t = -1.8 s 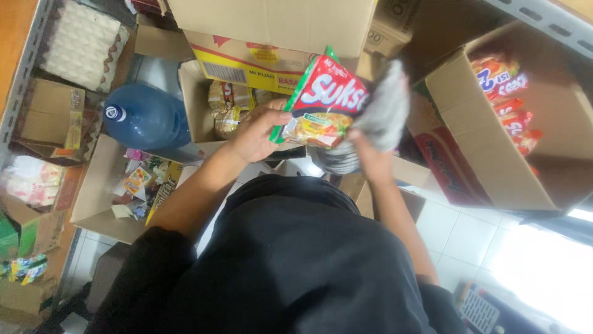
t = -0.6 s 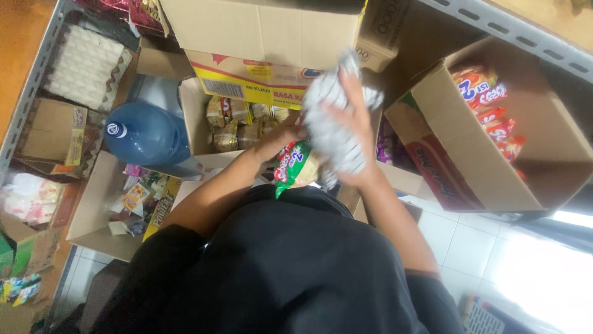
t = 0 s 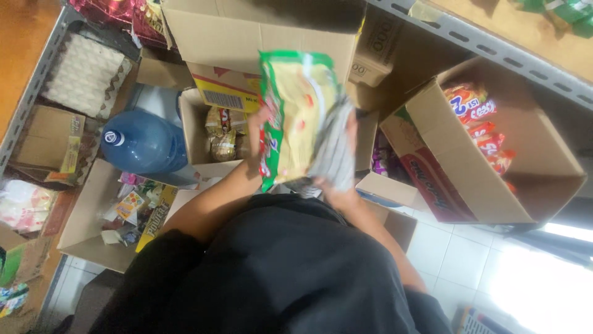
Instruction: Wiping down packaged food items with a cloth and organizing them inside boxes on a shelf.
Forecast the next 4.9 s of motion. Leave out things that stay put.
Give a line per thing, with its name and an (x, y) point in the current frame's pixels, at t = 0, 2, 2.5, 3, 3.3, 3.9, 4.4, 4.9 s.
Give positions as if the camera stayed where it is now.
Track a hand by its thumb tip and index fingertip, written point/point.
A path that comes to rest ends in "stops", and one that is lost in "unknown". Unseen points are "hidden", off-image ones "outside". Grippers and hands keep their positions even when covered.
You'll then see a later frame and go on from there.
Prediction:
grey checkered cloth: (334, 148) (456, 185) (446, 177) (391, 132) (373, 120) (407, 152) (421, 168) (351, 144)
yellow Sukses's cardboard box: (250, 51) (250, 51) (250, 51) (289, 91) (299, 94) (317, 126) (310, 125) (304, 123)
right hand: (329, 146)/(345, 109) (463, 187)/(467, 175) (464, 173)/(482, 148) (398, 135)/(402, 130) (361, 114)/(378, 99) (398, 153)/(409, 137) (410, 173)/(440, 155) (355, 113)/(366, 97)

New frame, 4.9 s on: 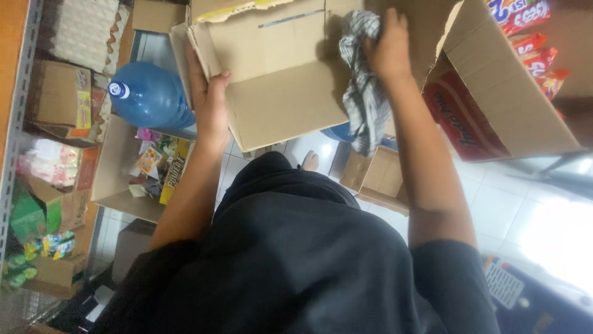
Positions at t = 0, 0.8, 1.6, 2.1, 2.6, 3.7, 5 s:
grey checkered cloth: (363, 79) (309, 90) (329, 165) (343, 164) (307, 76) (321, 123) (399, 166)
yellow Sukses's cardboard box: (315, 65) (337, 87) (299, 96) (341, 95) (342, 102) (331, 102) hidden
left hand: (225, 78)/(194, 41) (211, 64)/(196, 25) (240, 14)/(250, 5) (270, 95)/(239, 40) (264, 105)/(233, 44) (244, 92)/(229, 50) unknown
right hand: (368, 39)/(381, 17) (253, 70)/(248, 51) (333, 132)/(377, 92) (375, 154)/(392, 134) (333, 52)/(325, 54) (316, 117)/(324, 101) (412, 185)/(450, 165)

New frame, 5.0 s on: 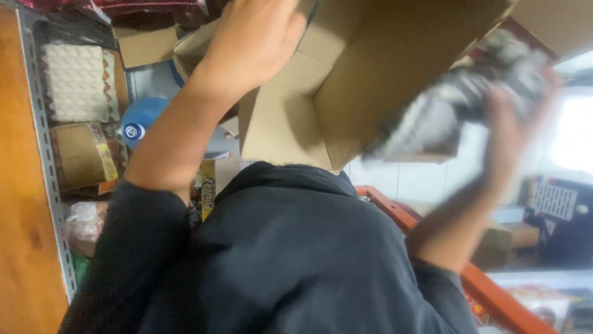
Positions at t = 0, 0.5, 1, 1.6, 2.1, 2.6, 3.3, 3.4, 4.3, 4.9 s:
grey checkered cloth: (459, 97) (409, 126) (387, 134) (305, 73) (372, 64) (431, 151) (472, 104) (475, 114) (290, 54) (399, 99)
yellow Sukses's cardboard box: hidden (398, 69) (360, 51) (367, 70) (356, 56) (328, 52) (369, 48) (380, 44) (327, 50) (326, 30)
right hand: (481, 111)/(516, 76) (447, 118)/(460, 109) (407, 132)/(412, 126) (269, 75)/(266, 56) (369, 90)/(366, 75) (449, 143)/(432, 138) (453, 106)/(463, 102) (453, 118)/(466, 118) (306, 76)/(302, 34) (412, 107)/(427, 68)

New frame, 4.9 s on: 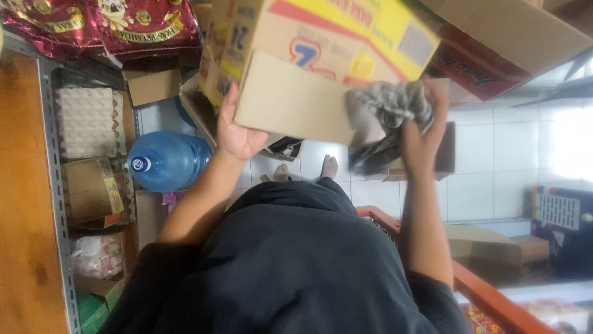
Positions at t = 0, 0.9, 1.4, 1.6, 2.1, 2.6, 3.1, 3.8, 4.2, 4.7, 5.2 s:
grey checkered cloth: (387, 116) (458, 168) (298, 109) (388, 48) (394, 60) (411, 87) (429, 58) (460, 10) outside (440, 41) (358, 85)
yellow Sukses's cardboard box: (315, 60) (293, 67) (295, 74) (292, 80) (299, 75) (317, 60) (426, 39) (398, 52) (337, 62) (307, 63) (307, 65)
left hand: (232, 85)/(266, 73) (237, 101)/(249, 71) (238, 110)/(251, 97) (246, 122)/(260, 98) (254, 128)/(273, 105) (368, 115)/(369, 128) (334, 151)/(364, 99) (358, 118)/(386, 117) (424, 173)/(438, 147) (394, 122)/(390, 120) (223, 91)/(247, 72)
right hand: (400, 122)/(409, 86) (476, 162)/(470, 121) (289, 144)/(275, 112) (373, 77)/(374, 50) (415, 32)/outside (372, 149)/(418, 91) (447, 103)/(476, 91) (471, 51)/(495, 6) outside (429, 56)/(450, 26) (368, 99)/(365, 80)

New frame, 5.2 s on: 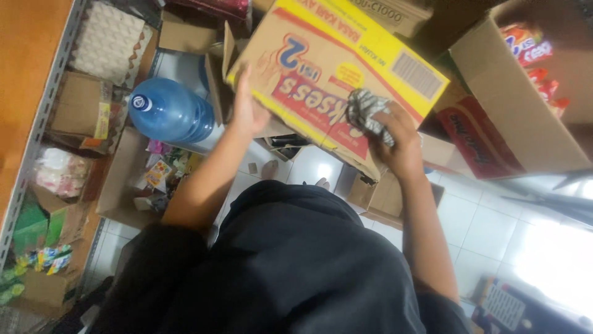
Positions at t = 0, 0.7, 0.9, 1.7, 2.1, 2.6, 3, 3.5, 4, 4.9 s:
grey checkered cloth: (371, 116) (408, 85) (438, 106) (391, 117) (316, 163) (523, 66) (402, 64) (384, 170) (446, 197) (431, 239)
yellow Sukses's cardboard box: (334, 79) (318, 79) (312, 78) (368, 63) (364, 75) (336, 56) (332, 41) (384, 95) (447, 127) (548, 145)
left hand: (247, 67)/(277, 60) (259, 86)/(304, 88) (270, 115)/(297, 103) (332, 169)/(335, 152) (267, 74)/(320, 76) (284, 66)/(312, 52) (294, 49)/(324, 48) (351, 34)/outside (312, 125)/(312, 70) (331, 156)/(369, 93)
right hand: (374, 133)/(378, 115) (377, 81)/(386, 47) (444, 123)/(457, 97) (370, 125)/(401, 101) (321, 168)/(323, 142) (522, 71)/(562, 32) (388, 96)/(395, 63) (425, 125)/(436, 108) (482, 135)/(491, 117) (453, 223)/(484, 222)

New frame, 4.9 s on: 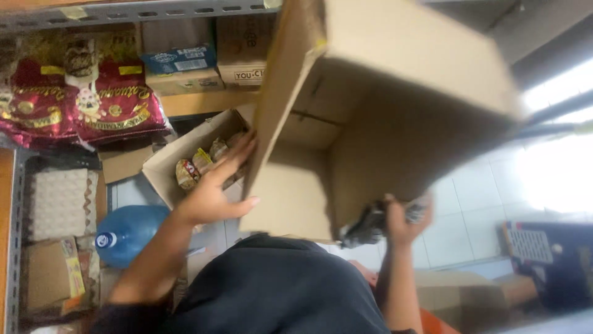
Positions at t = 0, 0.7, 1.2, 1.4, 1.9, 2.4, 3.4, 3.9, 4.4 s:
grey checkered cloth: (375, 223) (564, 101) outside outside outside outside (445, 54) stops
yellow Sukses's cardboard box: (361, 121) (519, 49) outside outside outside outside outside stops
left hand: (255, 201)/(254, 143) (405, 29)/outside outside outside outside outside outside outside outside
right hand: (394, 200)/(413, 186) outside outside outside outside outside unknown

